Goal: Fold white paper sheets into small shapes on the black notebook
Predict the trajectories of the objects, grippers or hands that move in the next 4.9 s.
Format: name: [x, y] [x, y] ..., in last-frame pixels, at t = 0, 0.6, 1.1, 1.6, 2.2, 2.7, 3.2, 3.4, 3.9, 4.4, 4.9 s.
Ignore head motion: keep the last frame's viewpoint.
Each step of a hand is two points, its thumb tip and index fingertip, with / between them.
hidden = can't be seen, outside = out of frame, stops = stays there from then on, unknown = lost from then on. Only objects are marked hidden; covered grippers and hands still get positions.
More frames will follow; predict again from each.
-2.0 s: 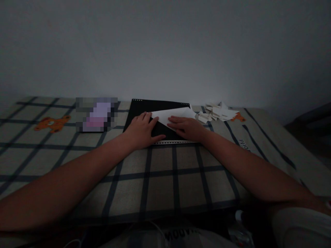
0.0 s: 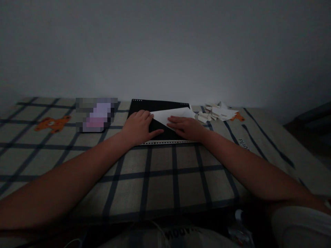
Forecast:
white folded paper sheet: [173, 115] [172, 114] [169, 115] [180, 114] [180, 114] [182, 114] [180, 114] [181, 114] [173, 118] [169, 119] [169, 119]
left hand: [163, 130]/[154, 117] [165, 142]/[165, 123] unknown
right hand: [175, 130]/[166, 126] [175, 130]/[165, 125] [171, 123]/[164, 120] [157, 118]/[145, 105] [153, 116]/[140, 103] [155, 118]/[142, 107] [159, 117]/[148, 106] [159, 118]/[148, 108] [164, 119]/[155, 110] [176, 117]/[166, 108] [178, 119]/[173, 112]

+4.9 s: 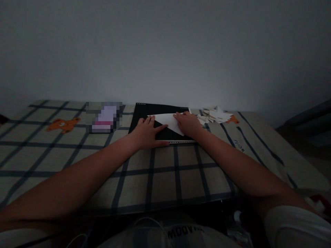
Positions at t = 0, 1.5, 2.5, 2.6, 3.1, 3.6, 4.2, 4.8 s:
white folded paper sheet: [170, 121] [167, 122] [168, 139] [169, 142] [170, 144] [171, 143] [168, 135] [167, 134]
left hand: [169, 143]/[167, 125] [169, 140]/[164, 123] [160, 133]/[167, 128] [162, 135]/[168, 130] [165, 135]/[167, 124] [165, 135]/[167, 125] [163, 128]/[164, 120] [164, 132]/[163, 120]
right hand: [179, 122]/[174, 115] [171, 132]/[167, 125] [172, 127]/[165, 126] [172, 128]/[166, 125] [171, 127]/[164, 124] [169, 123]/[163, 119] [166, 117]/[161, 114] [167, 119]/[163, 118]

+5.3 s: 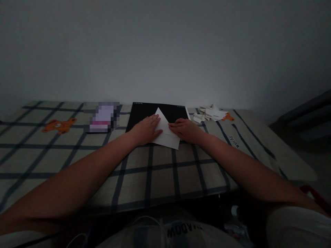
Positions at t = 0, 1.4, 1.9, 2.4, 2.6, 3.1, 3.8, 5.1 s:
white folded paper sheet: [164, 132] [165, 133] [165, 132] [163, 132] [161, 131] [161, 130] [160, 130] [167, 122]
left hand: [161, 131]/[160, 119] [162, 131]/[165, 124] [162, 131]/[165, 125] [162, 131]/[163, 124] [159, 125]/[160, 125] [151, 122]/[155, 120] [154, 124]/[156, 121] [162, 141]/[166, 131]
right hand: [173, 131]/[167, 129] [170, 130]/[164, 127] [181, 143]/[173, 139] [172, 132]/[165, 129] [170, 131]/[163, 128] [177, 128]/[168, 126] [170, 143]/[164, 133] [174, 123]/[180, 126]

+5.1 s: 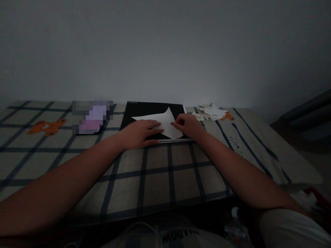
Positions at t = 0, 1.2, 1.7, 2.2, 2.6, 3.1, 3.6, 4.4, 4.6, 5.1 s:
right hand: [171, 123]/[177, 126] [167, 133]/[160, 127] [167, 131]/[162, 125] [165, 132]/[162, 124] [166, 129]/[162, 124] [169, 127]/[163, 120] [167, 128]/[162, 123] stops

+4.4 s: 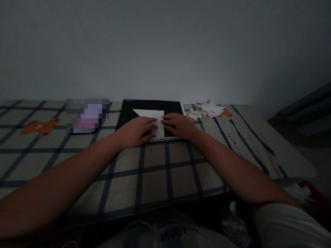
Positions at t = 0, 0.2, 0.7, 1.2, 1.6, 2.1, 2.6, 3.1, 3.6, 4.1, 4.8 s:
left hand: [155, 136]/[157, 129] [155, 136]/[157, 130] [155, 136]/[156, 129] [155, 135]/[154, 123] stops
right hand: [164, 127]/[160, 122] [164, 127]/[160, 123] [164, 126]/[160, 121] [164, 127]/[160, 119] [162, 129]/[159, 121] [163, 128]/[159, 120] [166, 123]/[160, 116] [163, 128]/[160, 121] [162, 135]/[159, 120] [162, 129]/[160, 118] [162, 133]/[160, 120]

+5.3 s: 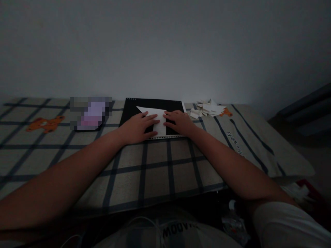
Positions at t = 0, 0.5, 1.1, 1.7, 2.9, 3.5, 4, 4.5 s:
right hand: [164, 124]/[162, 116] [165, 122]/[162, 119] [163, 133]/[161, 120] [167, 121]/[163, 115] [163, 124]/[162, 114] [164, 126]/[161, 123] [166, 121]/[161, 116] [166, 122]/[163, 116]

